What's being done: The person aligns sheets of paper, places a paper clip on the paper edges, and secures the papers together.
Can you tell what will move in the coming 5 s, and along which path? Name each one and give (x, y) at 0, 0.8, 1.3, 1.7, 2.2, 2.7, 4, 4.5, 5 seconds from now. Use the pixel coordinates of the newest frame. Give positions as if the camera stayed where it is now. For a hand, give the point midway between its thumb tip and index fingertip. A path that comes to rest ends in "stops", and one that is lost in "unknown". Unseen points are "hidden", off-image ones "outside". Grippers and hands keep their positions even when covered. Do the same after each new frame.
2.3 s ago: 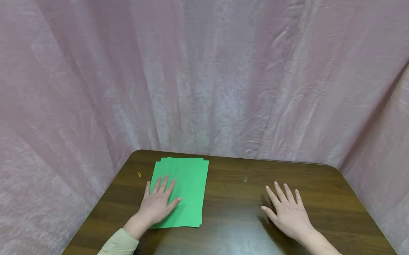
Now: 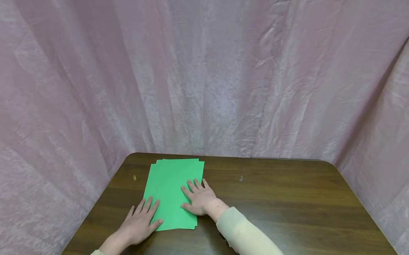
stack of green paper sheets: (174, 192) hidden hidden (184, 194) (190, 194) (196, 195) (212, 197) (219, 198) (227, 199)

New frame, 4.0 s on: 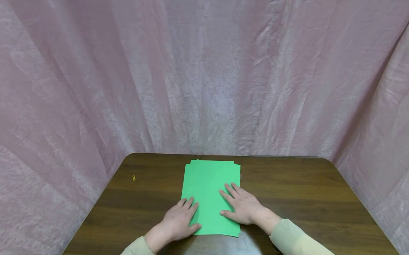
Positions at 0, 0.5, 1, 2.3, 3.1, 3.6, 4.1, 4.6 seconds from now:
stack of green paper sheets: (212, 196) (219, 197) (226, 197) (236, 200) stops
left hand: (198, 214) (206, 215) (214, 216) (225, 218) (218, 195) (203, 186) (196, 188) (196, 195)
right hand: (218, 200) (226, 201) (234, 203) (245, 204) (245, 202) unknown

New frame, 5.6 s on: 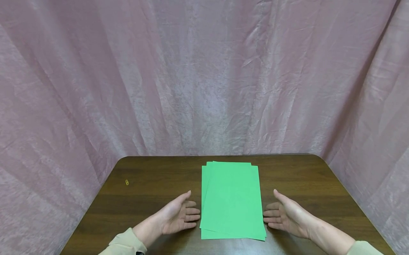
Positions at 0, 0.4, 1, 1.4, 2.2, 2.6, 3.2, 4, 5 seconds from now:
stack of green paper sheets: (231, 198) (231, 198) (231, 198) (231, 198) (231, 195) (230, 192) (228, 189) (226, 188) (229, 194)

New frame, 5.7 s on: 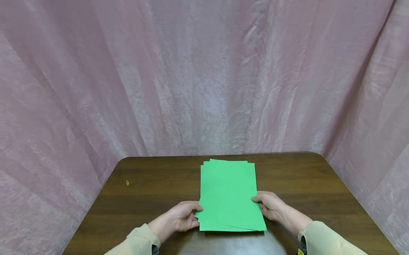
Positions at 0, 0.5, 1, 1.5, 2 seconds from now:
left hand: (204, 205) (206, 196) (206, 196) (205, 194) (204, 190)
right hand: (249, 196) (249, 195) (247, 188) (245, 189) (246, 183)

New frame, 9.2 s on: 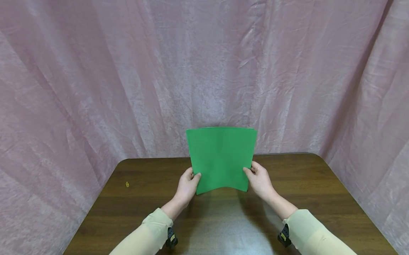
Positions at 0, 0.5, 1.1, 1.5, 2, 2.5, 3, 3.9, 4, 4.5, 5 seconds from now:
left hand: (199, 170) (196, 160) (196, 152) (196, 150) (197, 149) (200, 156) (200, 156) (201, 155) (202, 155) (201, 159) (202, 155)
right hand: (241, 166) (241, 166) (240, 159) (241, 153) (241, 149) (241, 149) (244, 145) (213, 142) (204, 143) (189, 142) (207, 137)

